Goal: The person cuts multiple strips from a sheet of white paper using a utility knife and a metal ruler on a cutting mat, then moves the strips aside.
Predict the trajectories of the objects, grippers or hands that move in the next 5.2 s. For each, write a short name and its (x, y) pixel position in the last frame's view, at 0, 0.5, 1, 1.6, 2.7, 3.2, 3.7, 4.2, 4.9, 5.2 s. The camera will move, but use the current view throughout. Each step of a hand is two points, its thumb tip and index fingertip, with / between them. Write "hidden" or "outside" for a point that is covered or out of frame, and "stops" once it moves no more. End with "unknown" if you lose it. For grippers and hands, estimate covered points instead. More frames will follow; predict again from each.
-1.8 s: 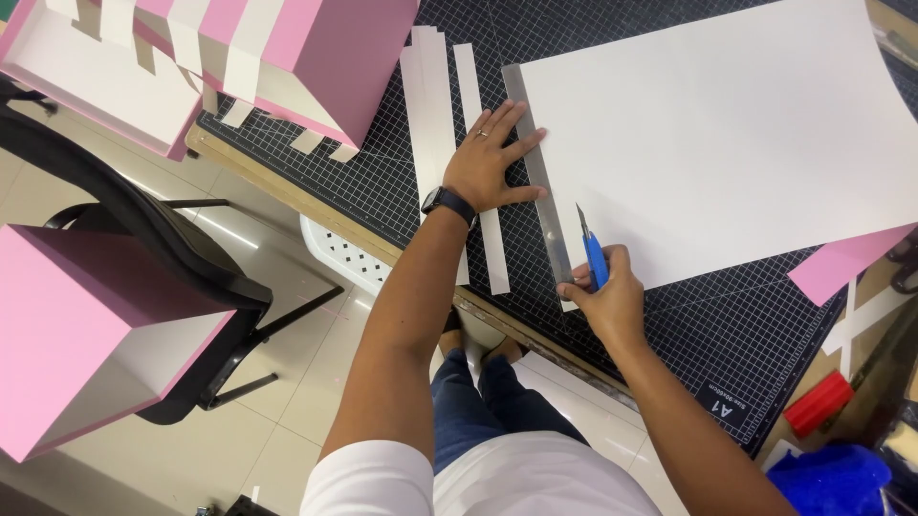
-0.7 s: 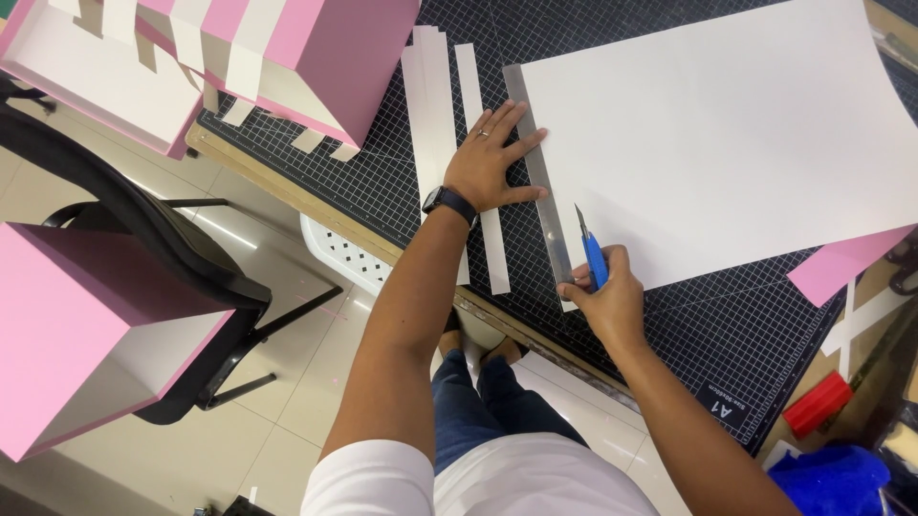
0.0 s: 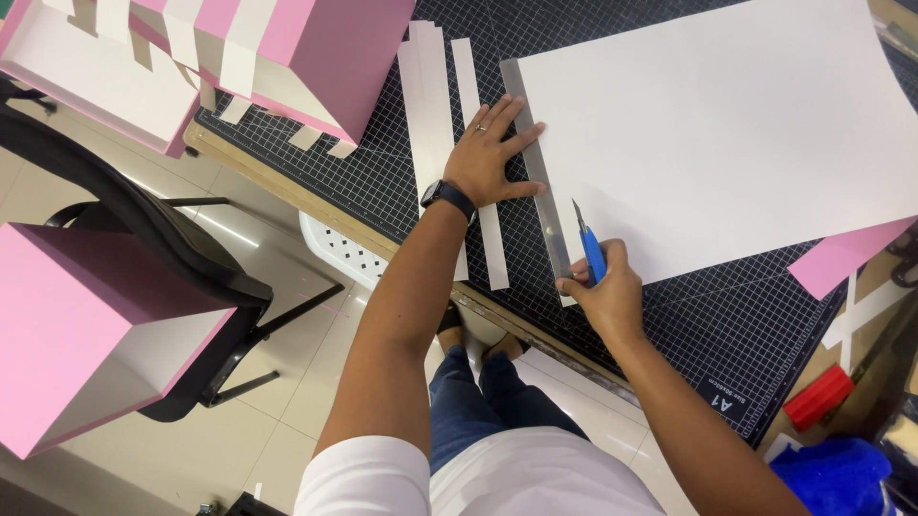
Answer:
blue utility knife: (590, 247) (589, 248) (589, 246) (590, 244) (590, 243) (588, 246) (585, 246) (585, 246) (597, 229) (592, 245)
left hand: (548, 189)/(543, 127) (546, 192)/(539, 123) (547, 192)/(538, 121) (543, 192)/(539, 120) (543, 192)/(536, 117) (547, 196)/(525, 124) (542, 219)/(521, 131) (538, 239)/(521, 136) (542, 236)/(521, 134) (543, 232)/(521, 131)
right hand: (561, 280)/(589, 259) (558, 284)/(588, 260) (558, 283)/(589, 257) (556, 281)/(586, 259) (556, 282)/(586, 259) (557, 282)/(585, 260) (554, 281)/(580, 261) (553, 283)/(581, 257) (569, 267)/(591, 251) (553, 291)/(578, 280)

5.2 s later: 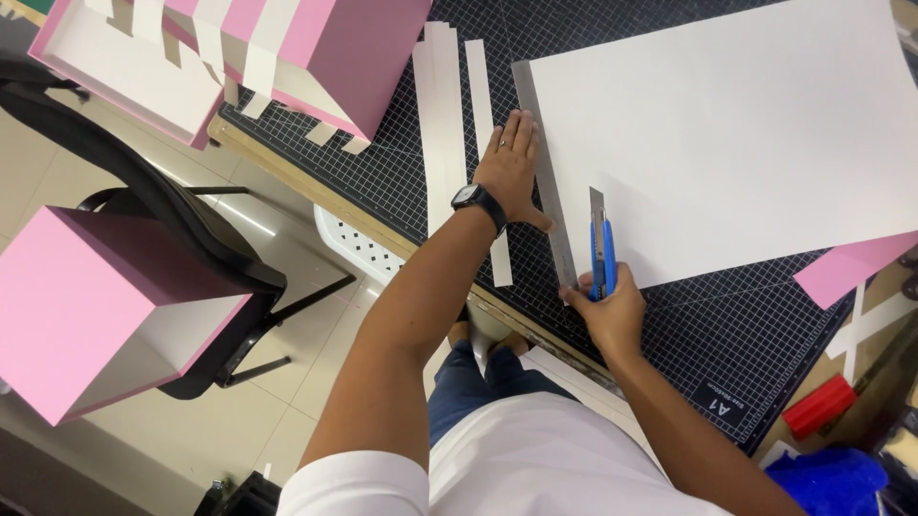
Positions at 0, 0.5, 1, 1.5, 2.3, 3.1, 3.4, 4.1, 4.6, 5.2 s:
blue utility knife: (602, 247) (603, 244) (603, 244) (602, 245) (610, 244) (549, 107) (544, 109) (536, 106) (535, 107) (549, 155)
right hand: (561, 291)/(587, 282) (564, 289)/(595, 279) (565, 290)/(596, 276) (565, 291)/(595, 276) (569, 287)/(602, 270) (552, 145)/(557, 99) (549, 143)/(550, 97) (544, 142)/(540, 102) (546, 147)/(541, 105) (557, 196)/(554, 154)

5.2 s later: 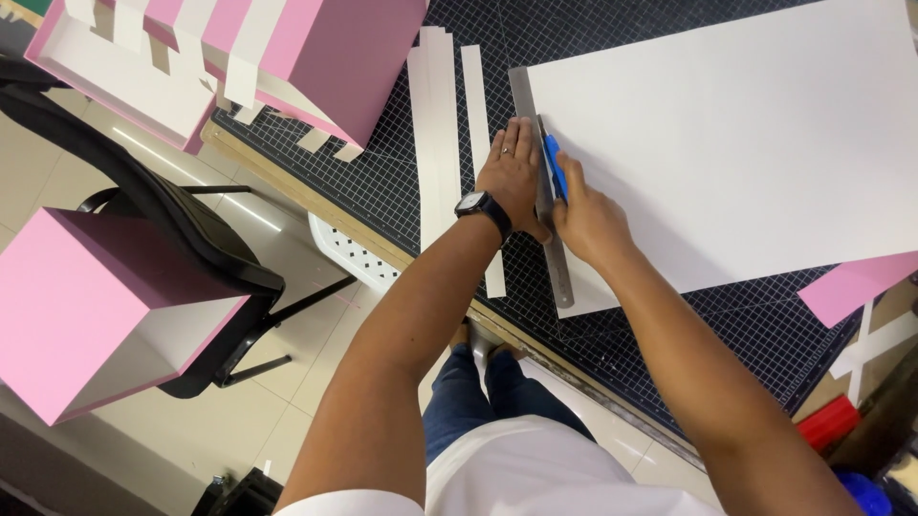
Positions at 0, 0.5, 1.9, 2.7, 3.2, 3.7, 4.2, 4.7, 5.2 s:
blue utility knife: (554, 162) (572, 241) (625, 381) (589, 256) (646, 327) (688, 354) (708, 352) (657, 310) (601, 250)
metal ruler: (542, 188) (544, 186) (541, 186) (553, 184) (590, 252) (642, 272) (641, 269) (598, 234) (557, 181)
white paper strip: hidden hidden hidden hidden (552, 184) (556, 185) (551, 189) (460, 168) (445, 163)
left hand: (543, 242)/(534, 138) (543, 241)/(536, 137) (548, 244)/(539, 135) (507, 93)/(513, 65) (534, 101)/(527, 42) (545, 125)/(539, 19) (539, 116)/(550, 21) (462, 94)/(473, 46) (560, 179)/(562, 127)
right hand: (562, 203)/(559, 161) (578, 285)/(577, 239) (619, 421)/(644, 368) (566, 285)/(596, 283) (611, 352)/(643, 354) (644, 375)/(681, 384) (656, 370)/(694, 375) (611, 334)/(636, 331) (563, 288)/(603, 271)

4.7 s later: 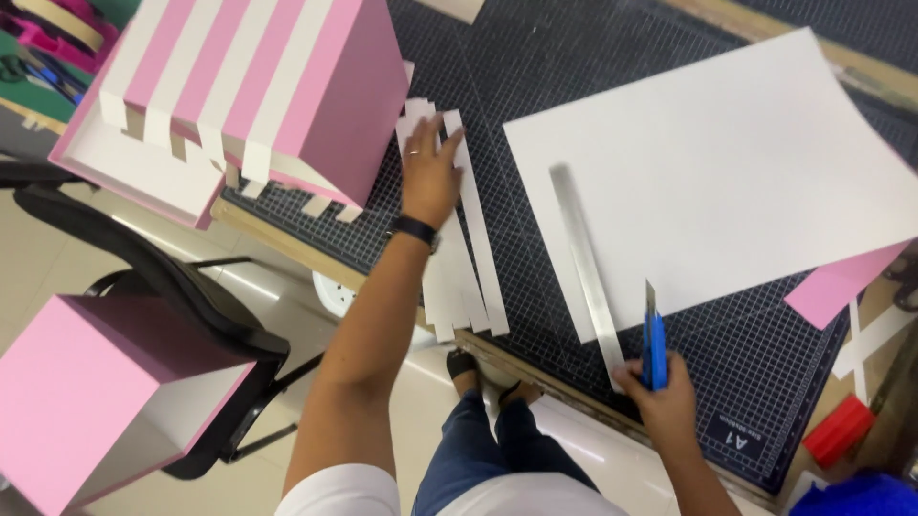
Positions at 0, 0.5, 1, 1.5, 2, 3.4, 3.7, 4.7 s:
blue utility knife: (654, 341) (594, 290) (588, 305) (593, 309) (597, 310) (605, 306) stops
metal ruler: (590, 277) (545, 233) (543, 235) (541, 233) (544, 230) stops
left hand: (453, 167)/(460, 128) (548, 230)/(543, 186) (544, 229)/(541, 186) (544, 227)/(538, 185) (548, 226)/(542, 183) stops
right hand: (616, 369)/(639, 364) (565, 329)/(599, 310) (561, 335)/(598, 320) (562, 333)/(600, 321) (565, 330)/(604, 320) (576, 327)/(609, 317) stops

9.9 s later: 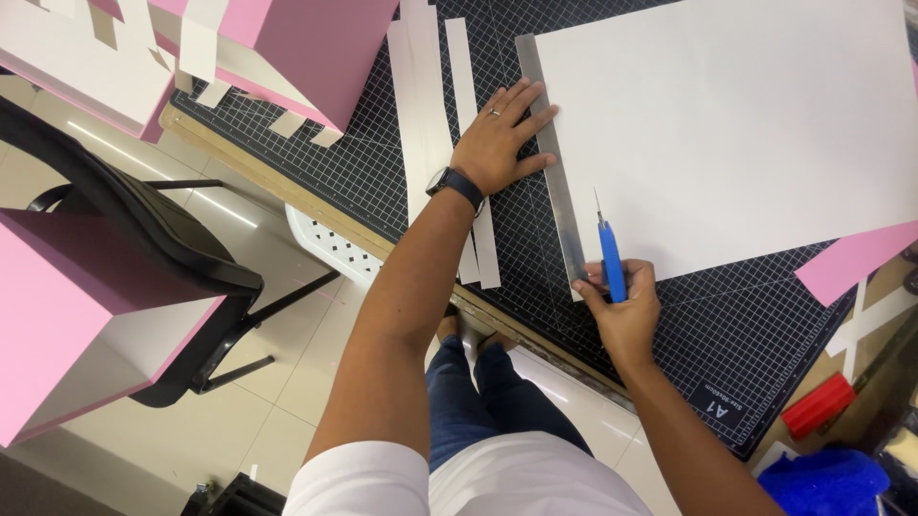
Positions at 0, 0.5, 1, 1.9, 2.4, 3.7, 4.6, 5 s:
blue utility knife: (610, 254) (610, 256) (607, 254) (604, 251) (602, 253) (599, 254) (552, 103) (545, 94)
left hand: (556, 158)/(557, 107) (556, 159)/(556, 109) (556, 158)/(556, 108) (555, 158)/(555, 108) (552, 158)/(553, 110) (563, 225)/(542, 113) (547, 232)/(533, 125) (547, 227)/(535, 127)
right hand: (575, 282)/(606, 268) (578, 283)/(607, 269) (576, 283)/(605, 269) (576, 282)/(605, 267) (576, 283)/(604, 268) (572, 285)/(601, 270) (554, 141)/(561, 95) (546, 131)/(550, 86)

